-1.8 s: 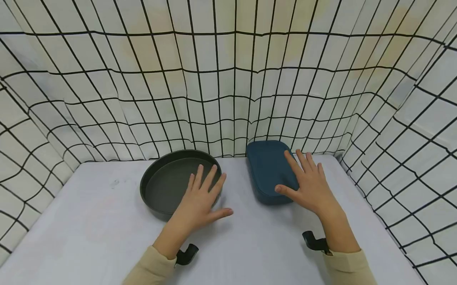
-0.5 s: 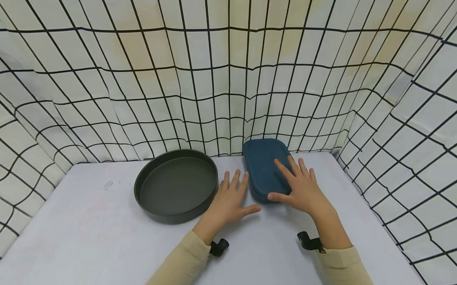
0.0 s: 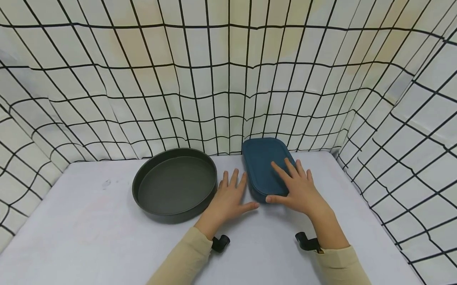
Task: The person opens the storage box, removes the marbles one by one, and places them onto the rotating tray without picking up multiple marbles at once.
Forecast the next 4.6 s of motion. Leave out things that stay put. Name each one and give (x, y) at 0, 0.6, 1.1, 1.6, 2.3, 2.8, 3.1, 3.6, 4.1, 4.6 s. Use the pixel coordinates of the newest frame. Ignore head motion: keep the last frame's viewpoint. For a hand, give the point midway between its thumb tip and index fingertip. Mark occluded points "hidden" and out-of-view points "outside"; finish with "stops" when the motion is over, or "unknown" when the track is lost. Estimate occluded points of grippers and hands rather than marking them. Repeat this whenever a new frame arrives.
dark blue box lid: (268, 165) (268, 165) (269, 165) (269, 162) (274, 156) (285, 149) (298, 151) (309, 154) (318, 164) (317, 178)
right hand: (260, 181) (259, 186) (262, 187) (262, 179) (269, 173) (285, 162) (301, 157) (318, 152) (333, 159) (321, 176)

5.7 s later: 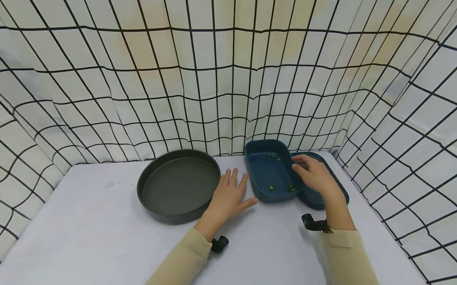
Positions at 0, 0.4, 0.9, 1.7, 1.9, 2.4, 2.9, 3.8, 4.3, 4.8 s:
right hand: (288, 163) (300, 191) (299, 167) (252, 171) (251, 174) (251, 179) (254, 185) (254, 185) (248, 172) (237, 166)

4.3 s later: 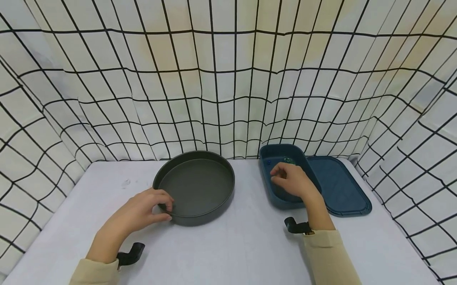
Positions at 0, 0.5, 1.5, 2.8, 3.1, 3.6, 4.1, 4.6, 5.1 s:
yellow-green glass marble: hidden hidden (223, 170) hidden hidden hidden hidden (160, 192) (160, 192)
right hand: (263, 177) (252, 170) (217, 167) (193, 186) (190, 191) (191, 198) (190, 198) (190, 192) (211, 170)

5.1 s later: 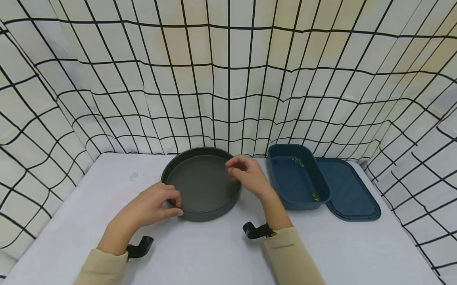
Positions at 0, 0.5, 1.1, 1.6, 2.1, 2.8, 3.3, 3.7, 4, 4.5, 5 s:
green glass marble: (316, 198) hidden hidden hidden hidden hidden hidden hidden hidden (272, 167) (252, 153)
right hand: (220, 168) (278, 169) (287, 183) (286, 193) (277, 196) (275, 196) (273, 192) (269, 178) (270, 170) (262, 165) (243, 152)

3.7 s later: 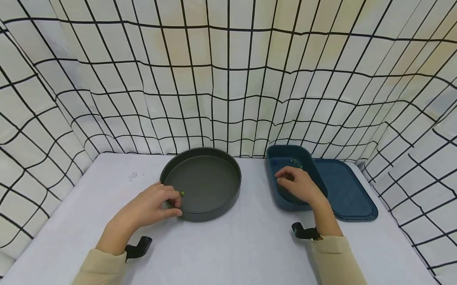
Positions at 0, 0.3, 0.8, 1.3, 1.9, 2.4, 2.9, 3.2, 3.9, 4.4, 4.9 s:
green glass marble: hidden hidden (270, 167) (250, 153) (234, 169) (224, 179) (219, 183) (213, 186) (198, 192) (186, 197) (186, 197)
right hand: (268, 178) (268, 170) (261, 166) (242, 153) (225, 169) (215, 178) (212, 182) (210, 186) (207, 193) (206, 193) (230, 168)

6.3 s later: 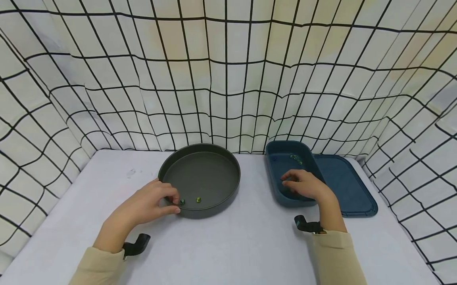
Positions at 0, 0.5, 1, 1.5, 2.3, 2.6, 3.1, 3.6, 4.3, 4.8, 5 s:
dark glass marble: hidden hidden hidden hidden hidden hidden hidden (263, 169) (244, 179) (234, 182) (228, 177)
right hand: (273, 181) (271, 188) (274, 192) (272, 193) (273, 188) (272, 178) (267, 168) (254, 168) (235, 179) (226, 181) (218, 177)

